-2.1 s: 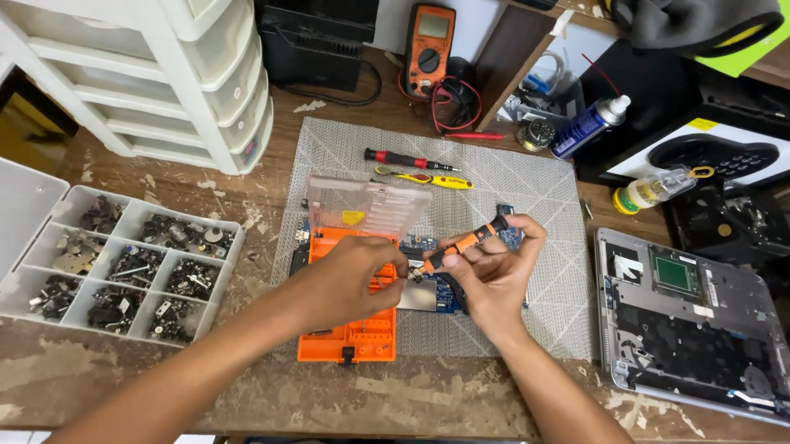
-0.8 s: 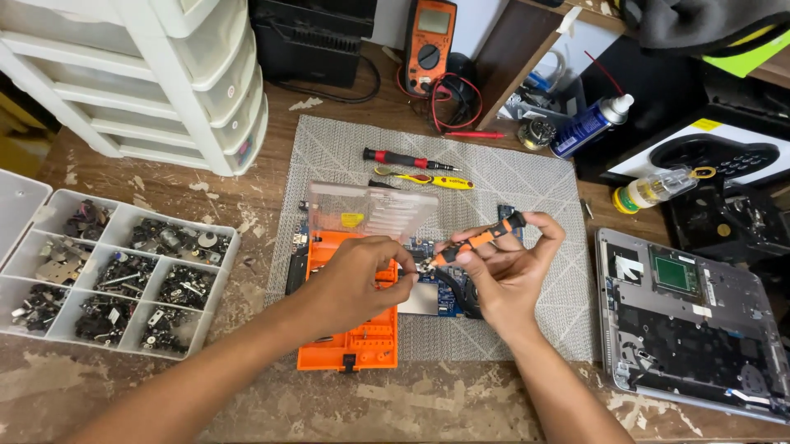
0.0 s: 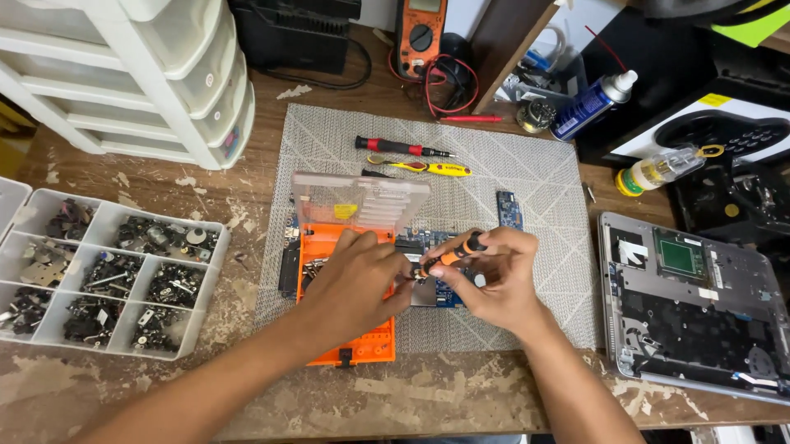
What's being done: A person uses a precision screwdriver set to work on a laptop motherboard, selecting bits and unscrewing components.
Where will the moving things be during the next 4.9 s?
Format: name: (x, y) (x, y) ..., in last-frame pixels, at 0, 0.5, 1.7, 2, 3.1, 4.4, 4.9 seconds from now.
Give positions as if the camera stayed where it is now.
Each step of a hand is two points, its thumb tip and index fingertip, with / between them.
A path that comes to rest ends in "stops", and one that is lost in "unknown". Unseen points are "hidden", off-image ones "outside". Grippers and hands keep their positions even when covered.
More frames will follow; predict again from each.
orange and black precision screwdriver: (451, 257) (465, 246) (464, 240) (464, 241) (472, 239) (482, 247) (472, 263)
left hand: (406, 289)/(401, 283) (408, 286)/(406, 282) (415, 289)/(415, 283) (415, 292)/(416, 283) (400, 270)/(405, 266) (378, 242)/(397, 236) (372, 240)/(393, 238)
right hand: (438, 272)/(484, 237) (447, 261)/(499, 223) (418, 298)/(509, 199) (421, 290)/(509, 205) (456, 251)/(513, 213) (470, 252)/(523, 220) (464, 269)/(516, 262)

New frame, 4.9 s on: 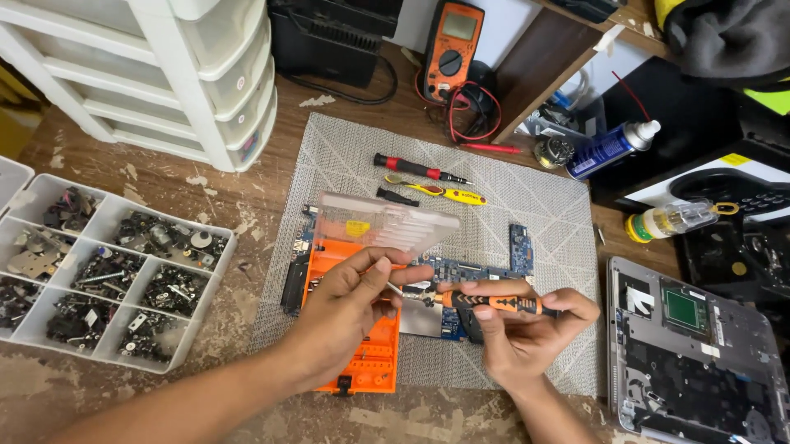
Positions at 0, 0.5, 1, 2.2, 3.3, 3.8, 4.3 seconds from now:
orange and black precision screwdriver: (494, 302) (493, 307) (516, 281) (519, 265) stops
silver screwdriver bit: (395, 290) (405, 285) (430, 285) (436, 295) (439, 299) (439, 301) (433, 306)
left hand: (388, 264)/(410, 264) (390, 265)/(412, 262) (414, 294)/(421, 290) (424, 317)/(423, 286) (420, 316)/(427, 302) (420, 319)/(429, 303) (428, 335)/(424, 300)
right hand: (485, 306)/(541, 307) (478, 311)/(538, 319) (510, 283)/(555, 274) (518, 267)/(556, 240) (511, 272)/(549, 238) (511, 271)/(551, 234) (518, 270)/(554, 225)

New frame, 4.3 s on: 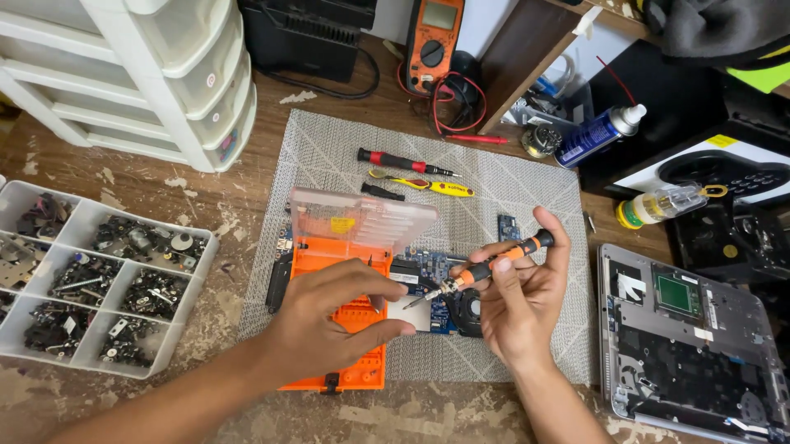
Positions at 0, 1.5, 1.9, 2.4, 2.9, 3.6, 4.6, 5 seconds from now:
orange and black precision screwdriver: (500, 261) (479, 265) (480, 265) (478, 266) (482, 265) (487, 265) (508, 253) (499, 255)
silver screwdriver bit: (417, 301) (402, 293) (402, 293) (401, 293) (406, 293) (411, 298) (438, 271) (428, 279)
left hand: (409, 330)/(404, 295) (248, 242)/(287, 275) (336, 270)/(308, 307) (317, 291)/(300, 307) (355, 278)/(364, 283) (362, 275)/(370, 289) (376, 311)/(353, 305) (351, 293)/(366, 291)
right hand: (501, 262)/(537, 214) (475, 266)/(513, 226) (474, 266)/(512, 227) (471, 266)/(508, 229) (476, 266)/(511, 228) (482, 267)/(514, 226) (504, 253)/(543, 220) (499, 256)/(532, 221)

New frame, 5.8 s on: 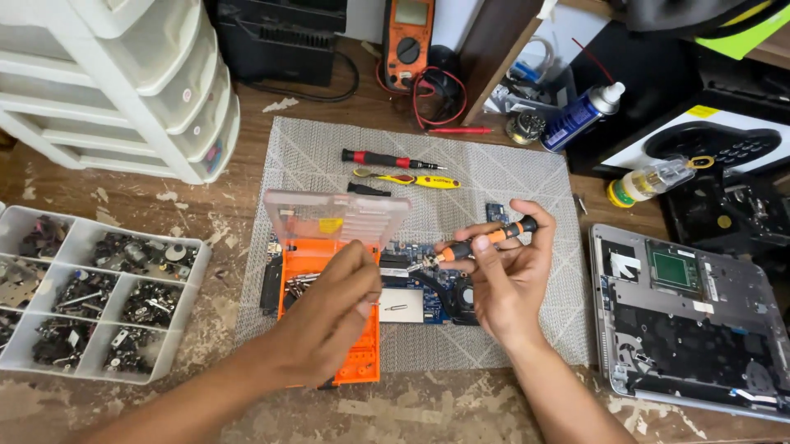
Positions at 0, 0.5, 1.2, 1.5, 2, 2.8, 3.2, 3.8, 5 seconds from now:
orange and black precision screwdriver: (486, 241) (472, 238) (469, 249) (466, 251) (474, 249) (485, 242) (498, 238) (499, 238) (484, 244)
silver screwdriver bit: (416, 266) (411, 266) (397, 279) (391, 280) (397, 276) (409, 275) (448, 265) (455, 263) (409, 266)
silver screwdriver bit: (395, 307) (395, 307) (395, 307) (395, 307) (395, 307) (395, 307) hidden hidden (386, 264)
left hand: (364, 308)/(362, 317) (360, 266)/(396, 246) (384, 292)/(382, 284) (388, 300)/(378, 290) (384, 293)/(379, 285) (404, 323)/(376, 248) (401, 314)/(390, 307) (414, 302)/(410, 302) (376, 269)/(370, 266)
right hand: (479, 241)/(511, 209) (469, 238)/(494, 205) (465, 250)/(493, 216) (461, 254)/(491, 225) (469, 250)/(500, 225) (484, 240)/(508, 217) (509, 232)/(517, 209) (510, 233)/(516, 208) (490, 240)/(514, 219)

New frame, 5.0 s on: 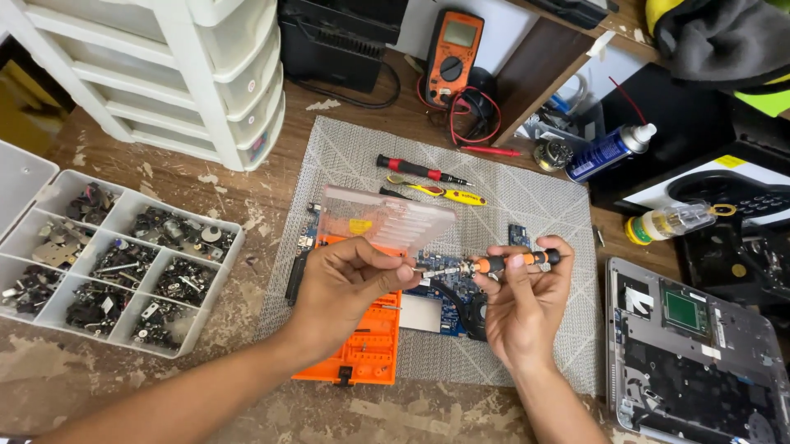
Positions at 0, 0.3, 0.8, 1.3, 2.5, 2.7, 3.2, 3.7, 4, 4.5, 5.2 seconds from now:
orange and black precision screwdriver: (511, 261) (510, 263) (517, 261) (517, 261) (518, 263) (513, 263) (511, 260) (487, 272) (489, 272) (484, 274) (499, 271)
silver screwdriver bit: (434, 274) (435, 273) (439, 269) (435, 270) (431, 271) (429, 276) (443, 272) (417, 287) (415, 286) (419, 284) (421, 289)
silver screwdriver bit: (417, 269) (420, 272) (420, 272) (416, 269) (383, 254) (382, 261) hidden hidden hidden hidden (368, 289)
left hand: (409, 273)/(402, 269) (411, 276)/(404, 268) (415, 278)/(408, 239) (412, 279)/(417, 270) (381, 257)/(392, 270) (385, 270)/(378, 296) (395, 272)/(366, 282) (421, 297)/(396, 300) (422, 290)/(381, 304) (423, 291)/(369, 300) (410, 300)/(357, 307)
right hand: (519, 259)/(543, 241) (515, 260)/(541, 244) (523, 257)/(548, 243) (523, 257)/(551, 242) (517, 259)/(552, 243) (512, 262)/(546, 246) (513, 259)/(542, 241) (482, 272)/(510, 249) (484, 271)/(512, 250) (478, 275)/(506, 251) (500, 270)/(534, 251)

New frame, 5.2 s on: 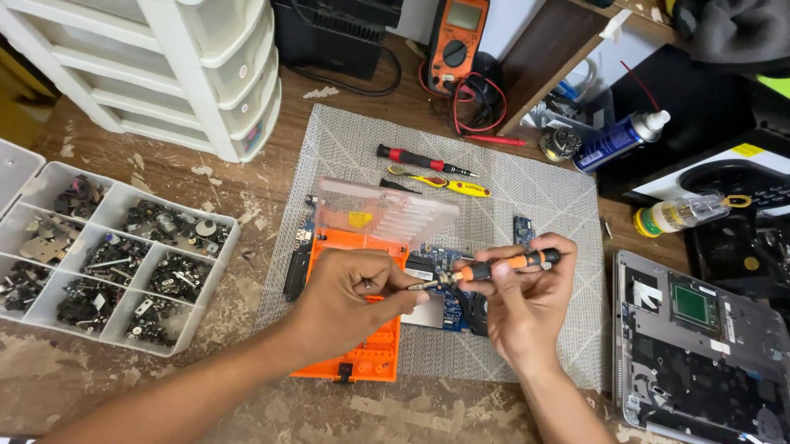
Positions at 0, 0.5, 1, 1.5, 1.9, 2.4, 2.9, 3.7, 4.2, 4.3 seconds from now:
orange and black precision screwdriver: (504, 265) (502, 271) (513, 261) (514, 260) (517, 262) (511, 268) (508, 266) (508, 264) (478, 274) (476, 275)
silver screwdriver bit: (423, 285) (421, 288) (419, 277) (415, 272) (421, 284) (428, 285) (425, 285) (433, 283) (409, 296) (407, 296)
silver screwdriver bit: (368, 285) (365, 279) (363, 274) (361, 268) (367, 271) (363, 268) (356, 268) (344, 268) hidden hidden
left hand: (411, 296)/(357, 304) (408, 297)/(356, 306) (415, 292)/(358, 294) (407, 282)/(353, 287) (407, 288)/(360, 292) (411, 287)/(356, 288) (413, 294)/(355, 299) (329, 261)/(346, 275) (324, 264)/(304, 285) (331, 264)/(307, 285)
right hand: (505, 265)/(540, 244) (494, 269)/(536, 247) (512, 260)/(547, 238) (513, 261)/(547, 239) (517, 258)/(553, 239) (501, 266)/(543, 244) (498, 264)/(539, 246) (499, 265)/(535, 248) (468, 275)/(501, 253) (466, 276)/(499, 253)

